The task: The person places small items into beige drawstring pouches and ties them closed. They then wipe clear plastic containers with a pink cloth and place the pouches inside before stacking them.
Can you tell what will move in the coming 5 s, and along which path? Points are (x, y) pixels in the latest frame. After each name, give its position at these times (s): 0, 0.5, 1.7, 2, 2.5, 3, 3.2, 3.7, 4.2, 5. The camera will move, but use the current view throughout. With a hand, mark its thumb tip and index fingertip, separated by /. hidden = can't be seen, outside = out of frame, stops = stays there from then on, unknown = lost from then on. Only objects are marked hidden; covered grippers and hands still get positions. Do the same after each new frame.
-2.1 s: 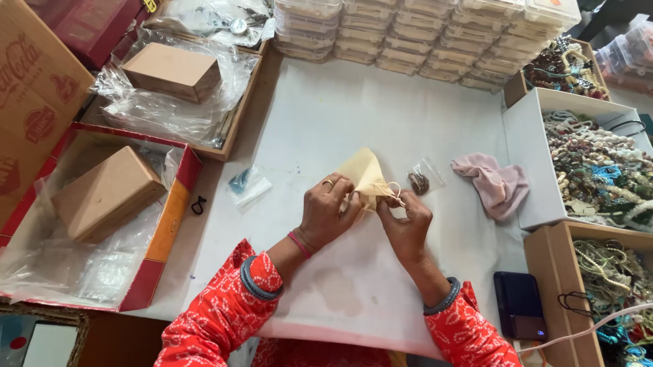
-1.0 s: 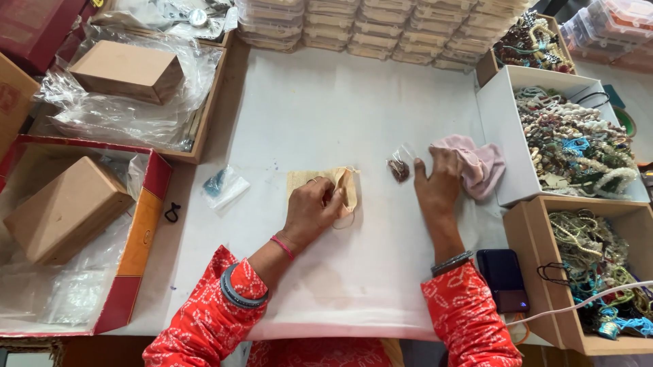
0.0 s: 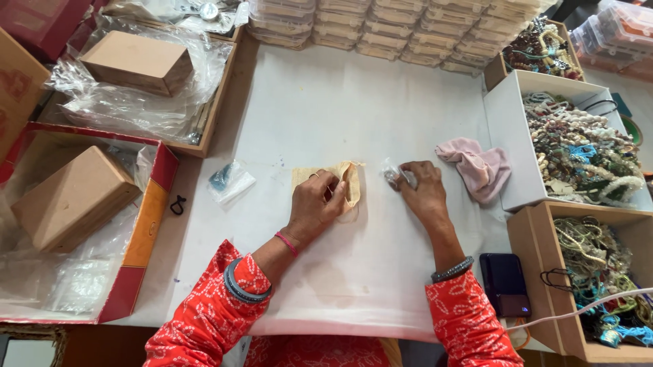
larger beige drawstring pouch: (326, 186) (324, 185) (326, 186) (335, 182) (341, 192) (348, 188) (371, 180) (390, 176) (411, 189) (428, 193)
small clear bag with brown item: (394, 176) (369, 185) (357, 188) hidden hidden hidden hidden hidden hidden hidden
left hand: (344, 184)/(335, 189) (343, 183)/(336, 187) (348, 192)/(343, 193) (344, 188)/(339, 189) (323, 170)/(320, 160) (322, 168)/(319, 159) (327, 168)/(321, 157) (340, 179)/(333, 159) (348, 192)/(341, 173) outside
right hand: (397, 178)/(403, 170) (372, 189)/(377, 179) (364, 190)/(362, 179) (347, 201)/(366, 164) (361, 190)/(385, 163) (375, 178)/(376, 176) (401, 178)/(408, 177) (425, 164)/(425, 161) (390, 172)/(397, 159) (356, 199)/(357, 178)

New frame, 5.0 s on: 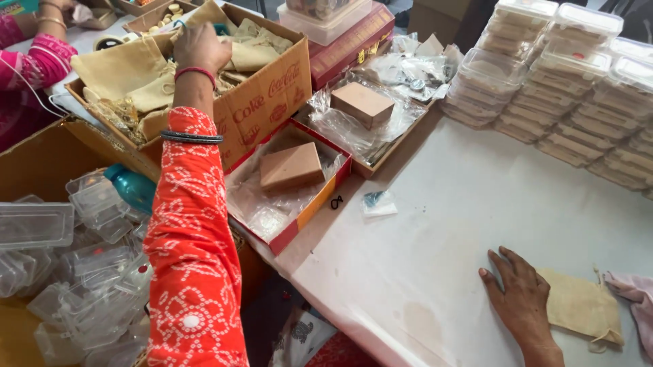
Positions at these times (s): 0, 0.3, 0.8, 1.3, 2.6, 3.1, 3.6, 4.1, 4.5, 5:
beige drawstring pouch: hidden (233, 49) (237, 40) (153, 61) stops
small beige drawstring pouch: hidden hidden hidden hidden hidden (252, 53) (216, 3) (206, 7) (200, 2) outside
left hand: (228, 37)/(211, 35) (243, 57)/(220, 47) (211, 4)/(211, 12) (135, 3)/outside (245, 80)/(241, 52) (250, 75)/(241, 52) outside (187, 1)/outside outside outside

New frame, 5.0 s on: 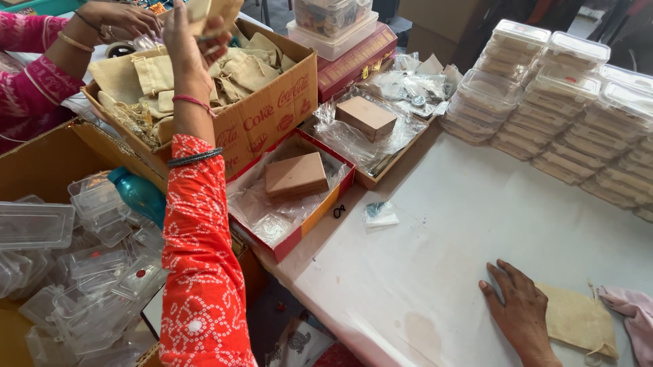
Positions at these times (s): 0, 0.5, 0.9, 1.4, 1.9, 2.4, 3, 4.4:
small clear bag with blue item: (380, 214) (380, 214) (380, 214) (380, 214) (380, 214) (380, 214) (380, 214) (489, 265)
small beige drawstring pouch: hidden hidden hidden (241, 63) (250, 22) (450, 163) (488, 233) (497, 224)
small beige drawstring pouch: (212, 13) (263, 43) (263, 43) (263, 43) (263, 43) (263, 43) hidden hidden
left hand: (171, 3)/(194, 6) (236, 79)/(229, 66) (225, 25)/(223, 23) (249, 86)/(230, 44) (237, 14)/(236, 10) (433, 169)/(425, 173) (445, 238)/(454, 229) (483, 244)/(480, 247)
right hand: (485, 284)/(492, 266) (486, 285)/(494, 267) (485, 284)/(493, 264) (485, 283)/(493, 264) (486, 284)/(493, 264) (490, 278)/(498, 262) (481, 282)/(480, 274) (492, 277)/(488, 271)

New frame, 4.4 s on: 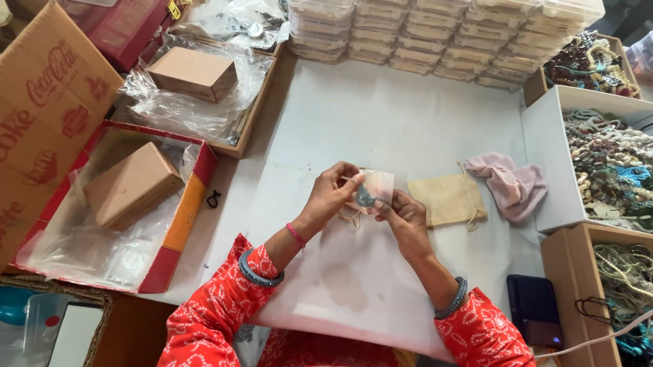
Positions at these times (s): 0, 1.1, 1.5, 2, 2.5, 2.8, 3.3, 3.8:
small clear bag with blue item: (373, 191) (365, 201) (375, 195) (407, 175) (385, 186) (384, 190) (383, 194) (386, 197)
small beige drawstring pouch: (352, 204) (352, 204) (352, 204) (350, 178) (342, 175) (342, 170) (346, 171) (348, 174)
left hand: (362, 175)/(360, 177) (358, 182)/(372, 191) (369, 191)/(377, 191) (378, 200)/(364, 192) (363, 178)/(355, 183) (364, 183)/(358, 186) (371, 191)/(364, 191) (377, 197)/(372, 197)
right hand: (378, 202)/(374, 196) (374, 204)/(382, 201) (381, 202)/(384, 190) (417, 179)/(421, 175) (399, 192)/(400, 181) (394, 196)/(394, 186) (386, 199)/(390, 190) (386, 197)/(389, 187)

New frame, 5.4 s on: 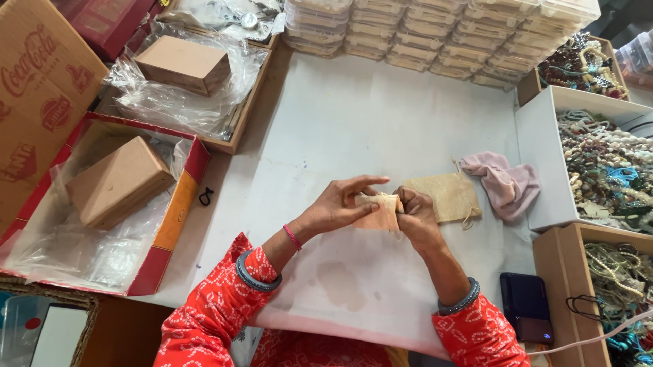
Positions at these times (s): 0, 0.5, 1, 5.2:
small beige drawstring pouch: (377, 212) (369, 195) (370, 195) (381, 199)
left hand: (376, 206)/(386, 184) (362, 181)/(358, 180) (356, 183)/(348, 188) unknown
right hand: (387, 208)/(395, 210) (381, 203)/(380, 197) (394, 191)/(390, 190) (396, 198)/(404, 185)

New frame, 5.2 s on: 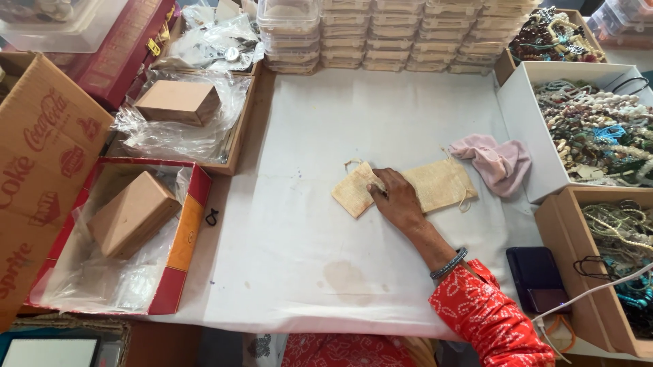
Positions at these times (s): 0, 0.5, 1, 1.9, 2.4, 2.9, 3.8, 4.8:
small beige drawstring pouch: (357, 190) (355, 191) (354, 165) (340, 160) stops
pink cloth: (495, 163) (495, 163) (495, 163) (349, 181) (363, 174) (406, 151) (421, 142) (421, 142)
clear plastic container with red dot: hidden hidden (235, 245) (342, 199) (342, 194) (349, 181) (369, 185) (369, 203)
right hand: (369, 185)/(375, 173) (369, 184)/(373, 174) (375, 168)/(386, 148) (370, 179)/(362, 161) (373, 189)/(365, 172) (408, 163)/(409, 146) (363, 187)/(383, 143) (390, 181)/(390, 167)

